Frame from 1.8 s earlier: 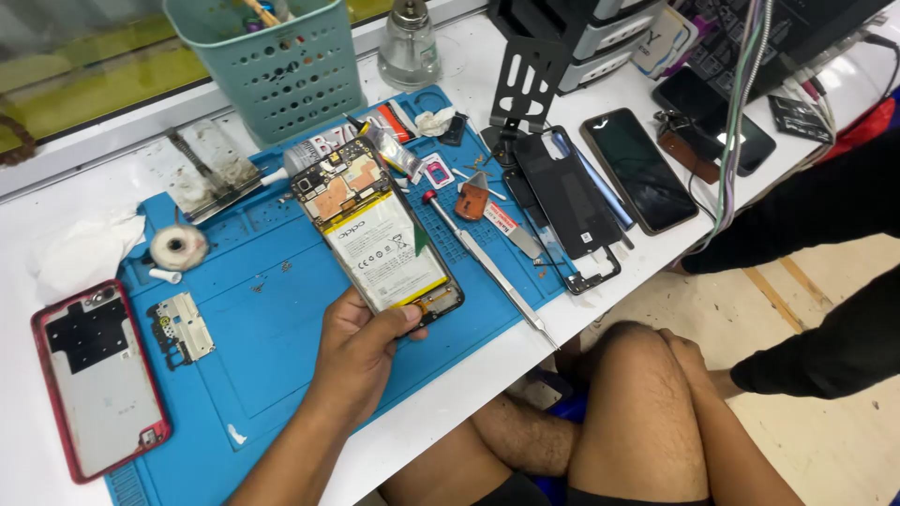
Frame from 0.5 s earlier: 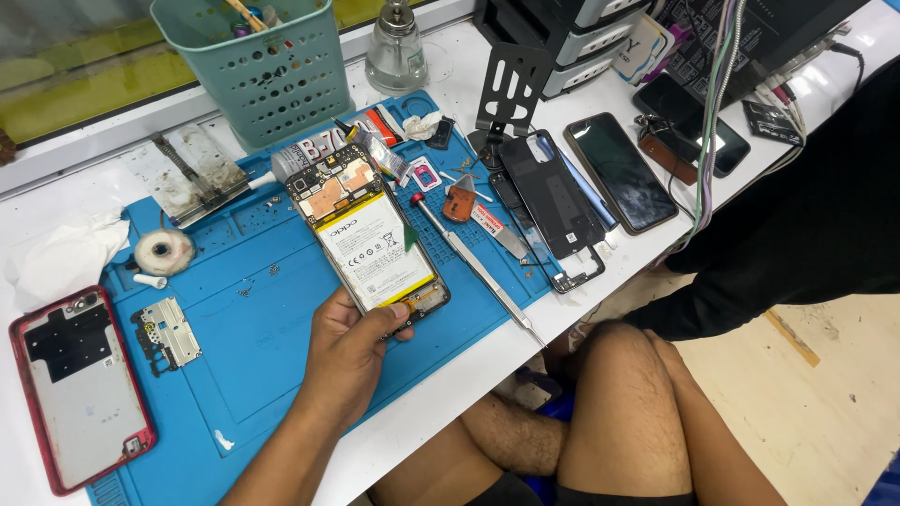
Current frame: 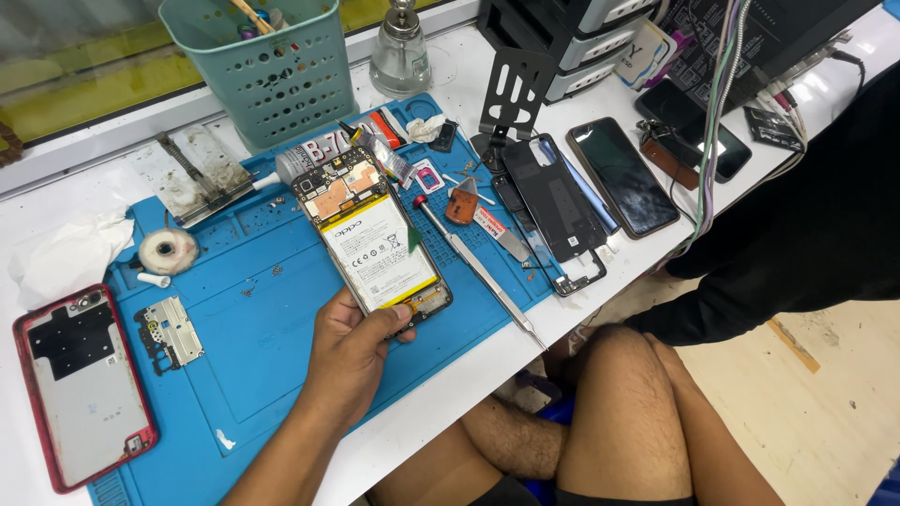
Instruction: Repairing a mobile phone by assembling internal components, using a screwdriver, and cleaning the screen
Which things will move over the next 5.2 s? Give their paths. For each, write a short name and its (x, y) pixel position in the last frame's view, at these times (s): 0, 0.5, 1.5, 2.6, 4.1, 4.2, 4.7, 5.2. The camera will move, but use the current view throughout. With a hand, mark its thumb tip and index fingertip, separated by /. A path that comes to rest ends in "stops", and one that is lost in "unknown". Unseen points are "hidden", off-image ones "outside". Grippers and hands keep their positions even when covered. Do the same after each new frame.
opened Oppo phone with exposed battery: (371, 239) (373, 240) (378, 239) (382, 241) (377, 242) (372, 244) (377, 254) (397, 267)
left hand: (404, 313)/(395, 271) (405, 314)/(397, 269) (414, 315)/(413, 279) (419, 316)/(415, 283) (418, 320)/(415, 280) (420, 318)/(415, 296) (429, 324)/(427, 305) (443, 339)/(445, 316)
right hand: (640, 362)/(637, 363) (644, 343)/(643, 344) (651, 341)/(656, 359) (654, 345)/(648, 356) (658, 348)/(643, 345) (660, 345)/(653, 339) (596, 329)/(584, 301) (466, 268)/(444, 258)

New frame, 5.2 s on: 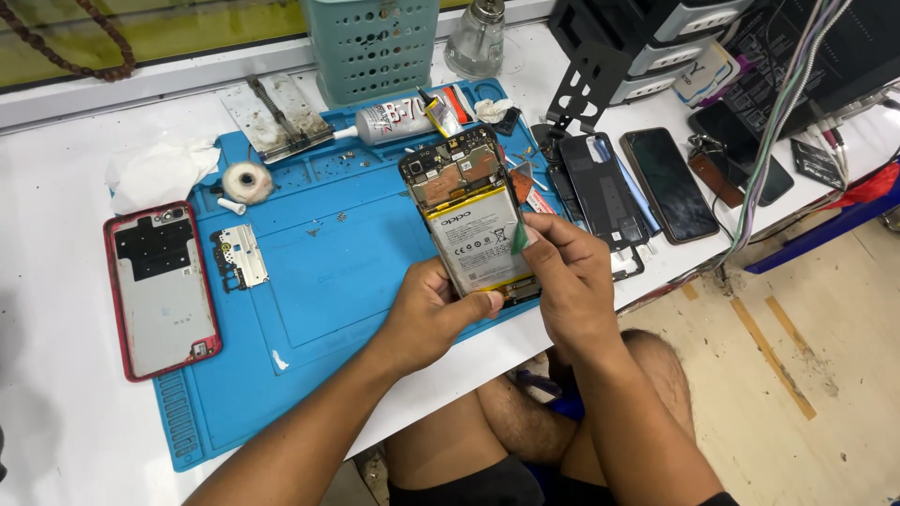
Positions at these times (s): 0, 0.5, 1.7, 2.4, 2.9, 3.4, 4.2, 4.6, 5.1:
opened Oppo phone with exposed battery: (468, 222) (469, 234) (461, 231) (445, 221) stops
keys with brown leather fob: (713, 173) (713, 173) (713, 173) (713, 173) (713, 173) (721, 178) (760, 184) (851, 212) hidden
left hand: (501, 294)/(505, 274) (507, 307)/(520, 283) (504, 301)/(514, 277) (494, 299)/(493, 272) (486, 294)/(482, 265) (486, 298)/(479, 263) (482, 295)/(479, 265) (488, 290)/(485, 258) (487, 287)/(486, 258)
right hand: (533, 231)/(511, 221) (521, 231)/(510, 240) (500, 248)/(495, 222) (629, 254)/(638, 226) (753, 202)/(770, 179) (727, 200)/(736, 171) (765, 207)/(780, 193) (841, 238)/(856, 227) outside

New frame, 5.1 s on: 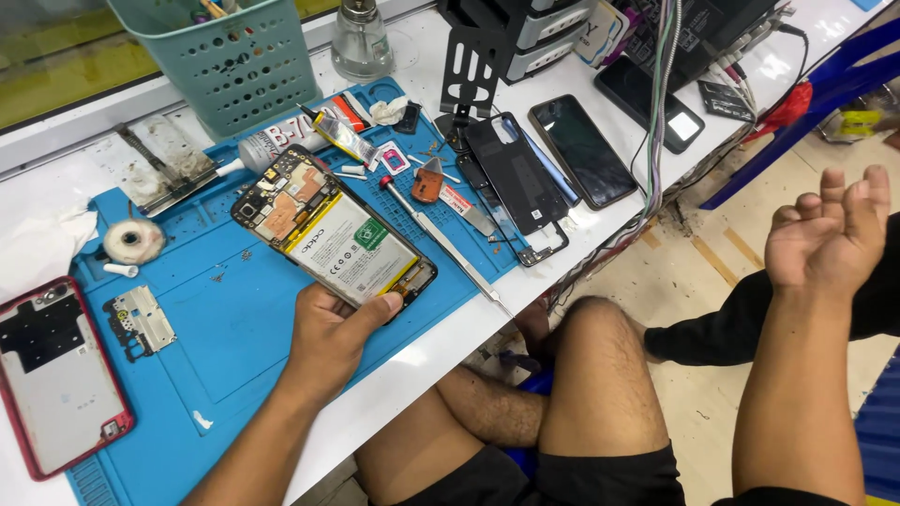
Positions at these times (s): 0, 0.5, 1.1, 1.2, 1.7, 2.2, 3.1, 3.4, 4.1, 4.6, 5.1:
opened Oppo phone with exposed battery: (333, 233) (345, 232) (365, 239) (372, 242) (395, 256) (413, 230) (411, 238) stops
left hand: (395, 296)/(392, 265) (394, 306)/(394, 269) (400, 309)/(410, 277) (405, 313)/(416, 281) (421, 324)/(432, 297) (414, 305)/(416, 273) (411, 308)/(411, 274) (413, 315)/(415, 275) (411, 307)/(414, 277) (401, 309)/(410, 279) (398, 309)/(400, 281)
right hand: (855, 183)/(871, 176) (664, 242)/(678, 209) (453, 278)/(445, 241) (442, 276)/(431, 239) (428, 262)/(409, 224) (444, 240)/(430, 212) (442, 249)/(431, 217) (442, 249)/(431, 218) (444, 249)/(433, 219) (441, 250)/(431, 221) (442, 256)/(433, 221)

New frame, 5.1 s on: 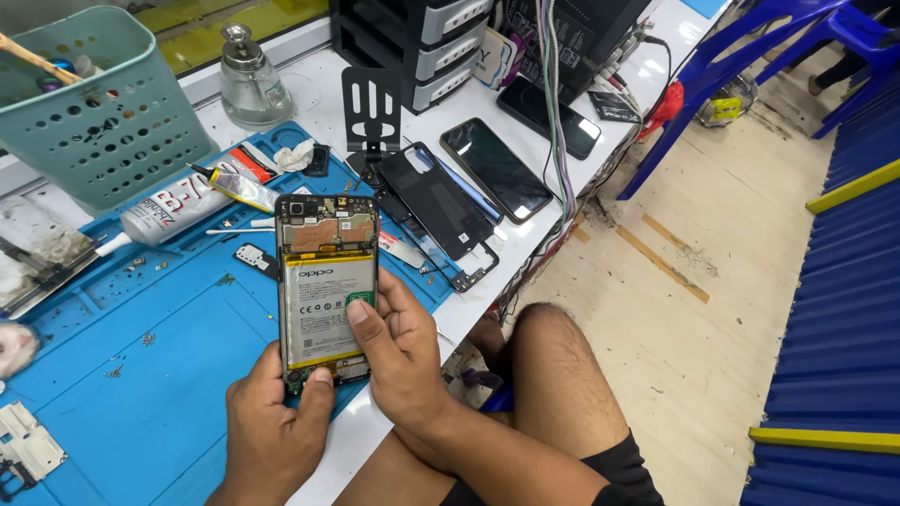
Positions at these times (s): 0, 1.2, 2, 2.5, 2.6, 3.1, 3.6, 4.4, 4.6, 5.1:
opened Oppo phone with exposed battery: (328, 292) (327, 293) (267, 380) (275, 376) (279, 374) (266, 372) (246, 376) (242, 336) (239, 359) (219, 423)
left hand: (322, 368)/(323, 335) (324, 365)/(341, 350) (254, 352)/(249, 330) (254, 357)/(272, 349) (255, 353)/(273, 351) (238, 344)/(263, 341) (137, 341)/(247, 307) (39, 369)/(127, 266) (133, 364)/(22, 274) (255, 465)/(227, 380)
right hand: (355, 306)/(343, 269) (354, 304)/(351, 259) (303, 379)/(293, 328) (312, 368)/(295, 323) (309, 369)/(293, 324) (309, 365)/(291, 320) (292, 372)/(282, 332) (268, 409)/(263, 306) (291, 420)/(257, 318) (283, 455)/(222, 357)

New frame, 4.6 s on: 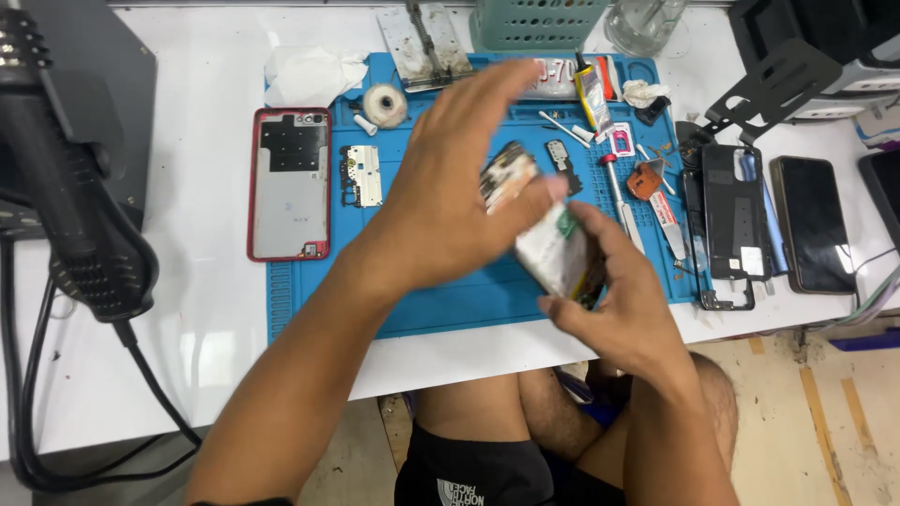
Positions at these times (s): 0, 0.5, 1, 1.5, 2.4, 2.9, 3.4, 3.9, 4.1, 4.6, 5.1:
opened Oppo phone with exposed battery: (541, 228) (489, 262) (475, 256) stops
small black speaker cover: (564, 166) (564, 166) (560, 159) (570, 184) (538, 257) stops
left hand: (558, 182)/(544, 68) (484, 309)/(508, 235) (482, 295)/(485, 221) (479, 300)/(481, 224) (495, 303)/(501, 232) (503, 306)/(522, 231) (510, 303)/(534, 240) (512, 302)/(530, 246) (508, 296)/(524, 238) (508, 297)/(525, 231) (509, 297)/(533, 238)
right hand: (547, 301)/(573, 207) (518, 319)/(532, 218) (565, 178)/(572, 154) (585, 198)/(582, 188) (530, 293)/(552, 245) (525, 294)/(546, 250) stops

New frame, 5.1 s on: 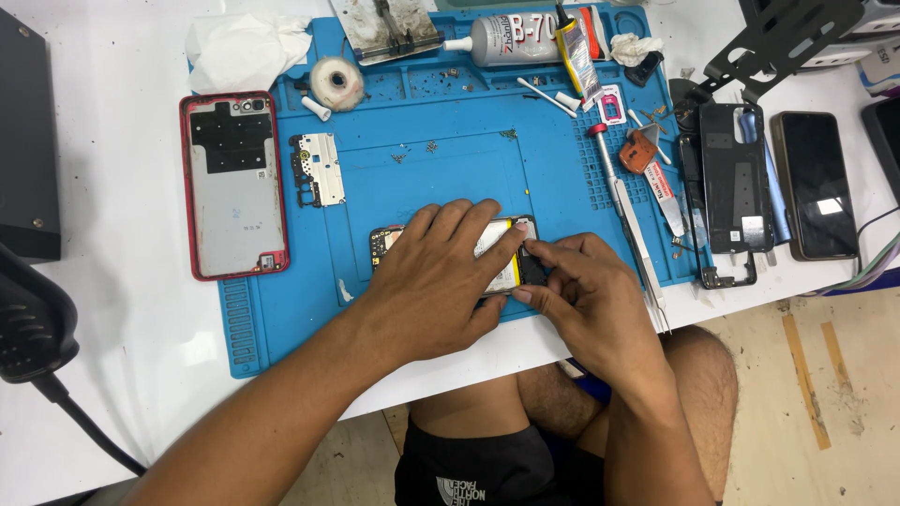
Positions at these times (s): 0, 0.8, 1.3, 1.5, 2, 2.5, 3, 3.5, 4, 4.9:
left hand: (498, 299)/(521, 231) (496, 298)/(522, 230) (499, 297)/(523, 228) (498, 298)/(524, 227) (500, 298)/(525, 228) (500, 297)/(523, 233) (502, 293)/(528, 250) (500, 292)/(527, 247) (504, 293)/(528, 242) (511, 294)/(526, 239)
right hand: (520, 288)/(529, 242) (523, 291)/(521, 244) (524, 291)/(543, 251) (523, 290)/(554, 257) (525, 286)/(543, 270) (526, 285)/(539, 260) (528, 291)/(531, 271) (527, 293)/(519, 276) (550, 300)/(543, 263) (552, 301)/(539, 286)

